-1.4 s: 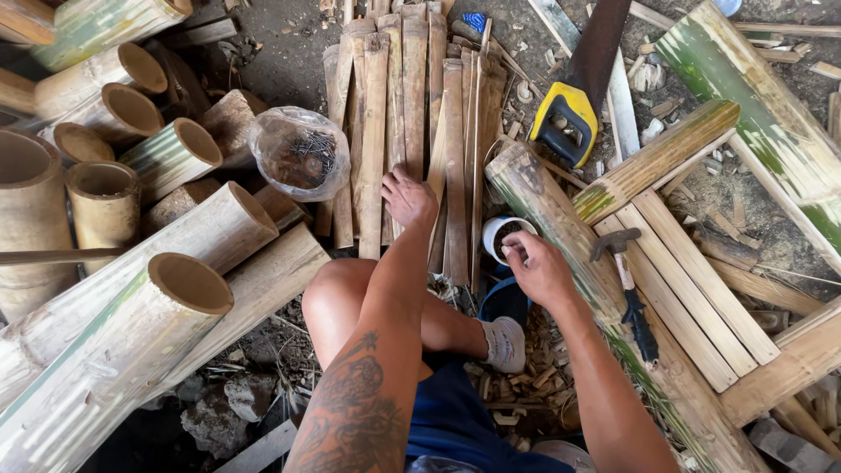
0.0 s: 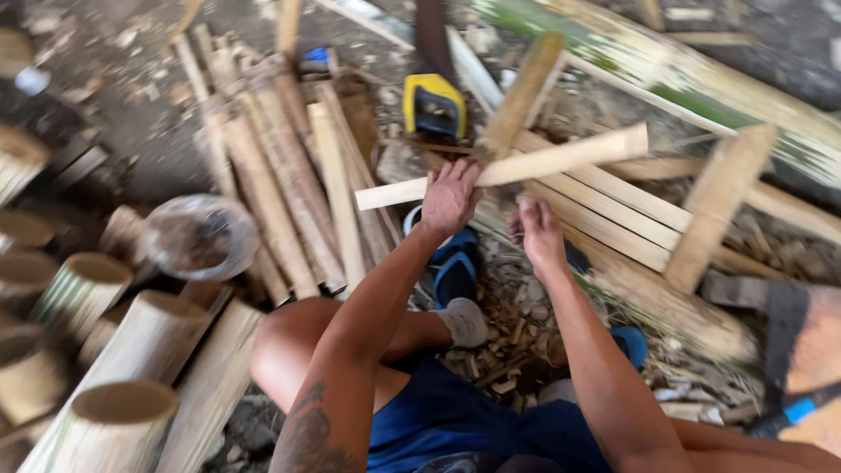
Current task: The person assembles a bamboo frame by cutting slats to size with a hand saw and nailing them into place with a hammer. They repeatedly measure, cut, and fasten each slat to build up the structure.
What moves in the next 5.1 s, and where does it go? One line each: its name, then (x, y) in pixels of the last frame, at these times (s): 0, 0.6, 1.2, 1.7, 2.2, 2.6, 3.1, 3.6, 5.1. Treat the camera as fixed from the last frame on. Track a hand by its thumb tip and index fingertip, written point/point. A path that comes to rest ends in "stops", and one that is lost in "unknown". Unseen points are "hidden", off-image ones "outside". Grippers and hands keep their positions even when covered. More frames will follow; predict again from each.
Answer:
pale flat bamboo slat: (503, 169) (680, 195) (668, 191) (668, 191) (677, 190) (760, 275) (737, 302) (729, 301) outside
machete with blue and black handle: hidden outside outside outside outside (839, 424) (830, 347) (804, 335) outside
left hand: (482, 192)/(485, 160) (645, 203)/(675, 184) (711, 228)/(733, 211) (710, 239)/(718, 216) (720, 239)/(734, 216) (820, 342)/outside (807, 362)/(819, 333) (789, 358)/(805, 332) (742, 390)/(738, 381)
right hand: (525, 202)/(518, 202) (716, 228)/(705, 232) (693, 230)/(684, 226) (708, 288)/(701, 282) (779, 330)/(786, 325) (812, 439)/outside (796, 409)/(835, 409) (769, 400)/(795, 405) (834, 452)/outside

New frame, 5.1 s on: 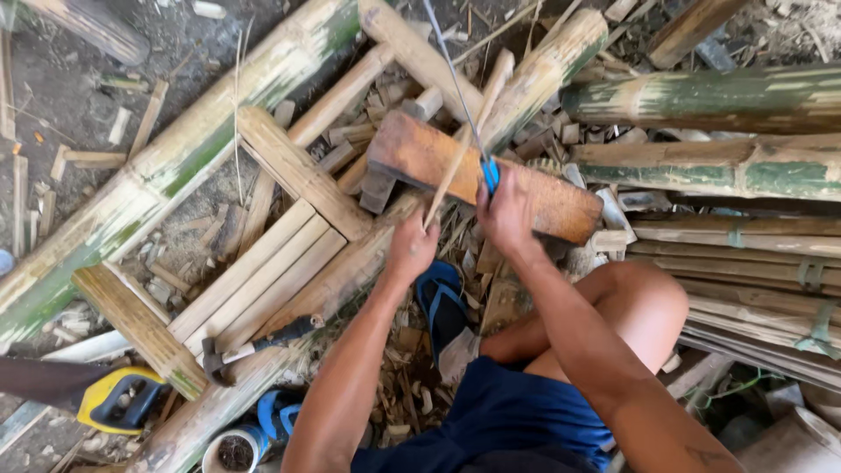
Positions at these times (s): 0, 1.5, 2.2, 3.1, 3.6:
pale flat bamboo slat: (468, 139) (203, 256) (198, 241) (197, 243) (189, 256)
machete with blue and black handle: (465, 108) (452, 135) stops
left hand: (431, 225)/(428, 218) (254, 235)/(235, 210) (205, 235)/(194, 222) (191, 244)/(194, 243) (132, 339)/(125, 338)
right hand: (483, 186)/(495, 170) (321, 219)/(315, 206) (270, 223)/(256, 197) (270, 224)/(254, 198) (258, 343)/(246, 329)

